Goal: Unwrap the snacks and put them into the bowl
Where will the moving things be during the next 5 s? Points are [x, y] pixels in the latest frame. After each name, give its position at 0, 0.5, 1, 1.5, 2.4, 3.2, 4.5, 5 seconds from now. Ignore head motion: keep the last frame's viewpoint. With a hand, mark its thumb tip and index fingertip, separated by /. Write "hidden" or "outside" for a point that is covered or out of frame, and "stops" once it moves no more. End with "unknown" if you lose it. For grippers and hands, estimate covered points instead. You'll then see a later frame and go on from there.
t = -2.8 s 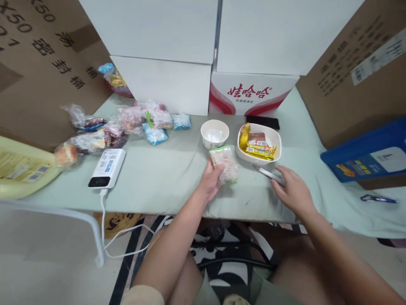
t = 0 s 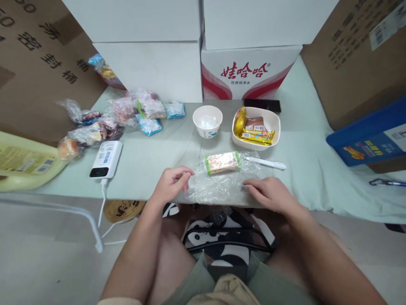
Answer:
green-edged cracker packet: [223, 163] [221, 163] [238, 167] [275, 120] [253, 107] [245, 108] [251, 110] [251, 110]
clear plastic wrap: [219, 181] [218, 179] [216, 179] [218, 176] [214, 178] [216, 177] [209, 172] [216, 174]
left hand: [191, 173]/[193, 176] [202, 167]/[201, 167] [202, 171]/[203, 161] [200, 165]/[198, 158] [202, 165]/[201, 161] [202, 166]/[203, 161] [182, 155]/[184, 151] [188, 172]/[190, 166]
right hand: [249, 186]/[242, 184] [234, 173]/[228, 170] [238, 175]/[233, 162] [278, 115]/[280, 113] [257, 115]/[257, 107] [246, 116]/[241, 106] [238, 180]/[231, 167] [247, 172]/[246, 173]

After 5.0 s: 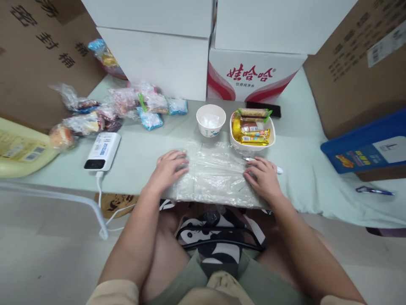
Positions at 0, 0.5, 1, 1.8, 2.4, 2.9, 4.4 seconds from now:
clear plastic wrap: [216, 174] [217, 175] [223, 198] [231, 174] [227, 171] [230, 175] [218, 171]
left hand: [188, 170]/[190, 164] [185, 147]/[185, 149] [206, 158]/[205, 160] [203, 145]/[219, 153] [226, 171]/[229, 162] [221, 169]/[219, 164] [207, 160]/[208, 151]
right hand: [246, 173]/[245, 174] [248, 168]/[252, 158] [254, 172]/[252, 163] [240, 177]/[240, 180] [236, 172]/[233, 168] [247, 168]/[241, 162] [235, 175]/[229, 164]

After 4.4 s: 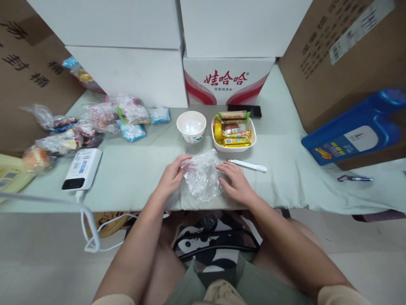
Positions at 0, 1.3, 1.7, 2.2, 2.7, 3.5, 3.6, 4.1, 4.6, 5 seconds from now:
clear plastic wrap: [203, 176] [216, 176] [215, 190] [212, 179] [216, 174] [217, 178] [218, 181] [214, 173] [213, 167] [214, 166]
left hand: [190, 167]/[191, 158] [203, 174]/[201, 173] [193, 186]/[202, 162] [199, 163]/[197, 161] [205, 171]/[205, 162] [203, 173]/[205, 167] [200, 174]/[202, 175] [201, 171]/[196, 156] [218, 180]/[214, 158] [208, 165]/[215, 170]
right hand: [220, 179]/[214, 168] [232, 171]/[235, 152] [222, 179]/[223, 180] [232, 161]/[234, 171] [225, 170]/[226, 169] [234, 170]/[231, 174] [240, 166]/[234, 176] [229, 169]/[232, 164] [219, 185]/[218, 179] [212, 182]/[214, 172]

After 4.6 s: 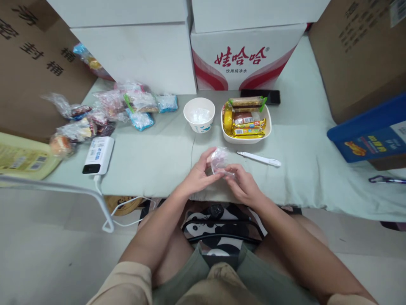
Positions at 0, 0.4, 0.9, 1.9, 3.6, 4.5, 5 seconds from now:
clear plastic wrap: [219, 160] [220, 158] [220, 158] [225, 156] hidden hidden [201, 118]
blue snack packet: [167, 103] [167, 103] [167, 103] [167, 103] [167, 103] [189, 109] [219, 149]
clear plastic wrap: [167, 103] [167, 103] [167, 103] [167, 103] [167, 103] [191, 108] [222, 147]
left hand: [224, 174]/[221, 150] [213, 158]/[221, 163] [218, 166]/[217, 162] [216, 165]/[212, 161] [192, 167]/[199, 169] [190, 159]/[196, 160] [219, 160]/[219, 141]
right hand: [225, 178]/[224, 172] [218, 175]/[220, 164] [223, 168]/[223, 160] [228, 155]/[235, 148] unknown

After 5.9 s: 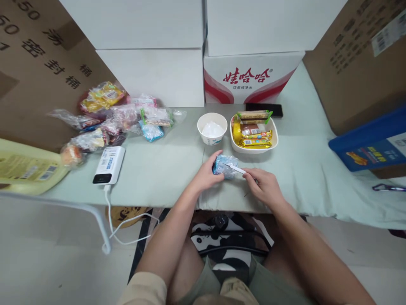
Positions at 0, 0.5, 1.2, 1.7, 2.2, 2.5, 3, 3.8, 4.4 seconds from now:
white utility knife: [241, 171] [254, 169] [270, 167] stops
blue snack packet: [225, 166] [216, 162] [226, 178] [235, 180] [230, 175] [227, 175] [222, 171] [227, 177] [232, 183]
clear plastic wrap: [227, 166] [218, 162] [226, 177] [225, 178] [222, 174] [220, 171] [223, 171] [223, 193] [225, 198]
left hand: [224, 176]/[222, 152] [217, 170]/[210, 147] [218, 165]/[216, 167] [214, 171]/[210, 163] [211, 173]/[208, 174] [207, 168]/[202, 171] [197, 172]/[194, 172] [197, 176]/[198, 178] [214, 170]/[211, 175]
right hand: [245, 174]/[237, 173] [258, 171]/[252, 170] [245, 178]/[241, 169] [252, 176]/[249, 176] [250, 176]/[246, 176] [238, 182]/[234, 182] [274, 169]/[264, 167] [246, 194]/[240, 189] [230, 195]/[225, 175]

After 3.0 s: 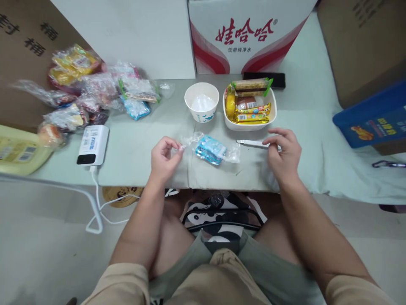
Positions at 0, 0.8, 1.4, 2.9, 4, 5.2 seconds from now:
blue snack packet: [211, 150] [217, 156] [222, 163] [253, 109] stops
clear plastic wrap: [211, 149] [210, 172] [211, 177] [210, 168] [200, 161] [202, 167]
left hand: [182, 151]/[178, 150] [181, 154]/[185, 157] [199, 148]/[197, 154] [189, 142]/[188, 148] [203, 160]/[207, 154] [179, 143]/[176, 137]
right hand: [266, 146]/[256, 145] [236, 173]/[230, 168] [219, 174]/[214, 153] [246, 147]/[240, 142] [231, 173]/[229, 172] [229, 178]/[223, 156]

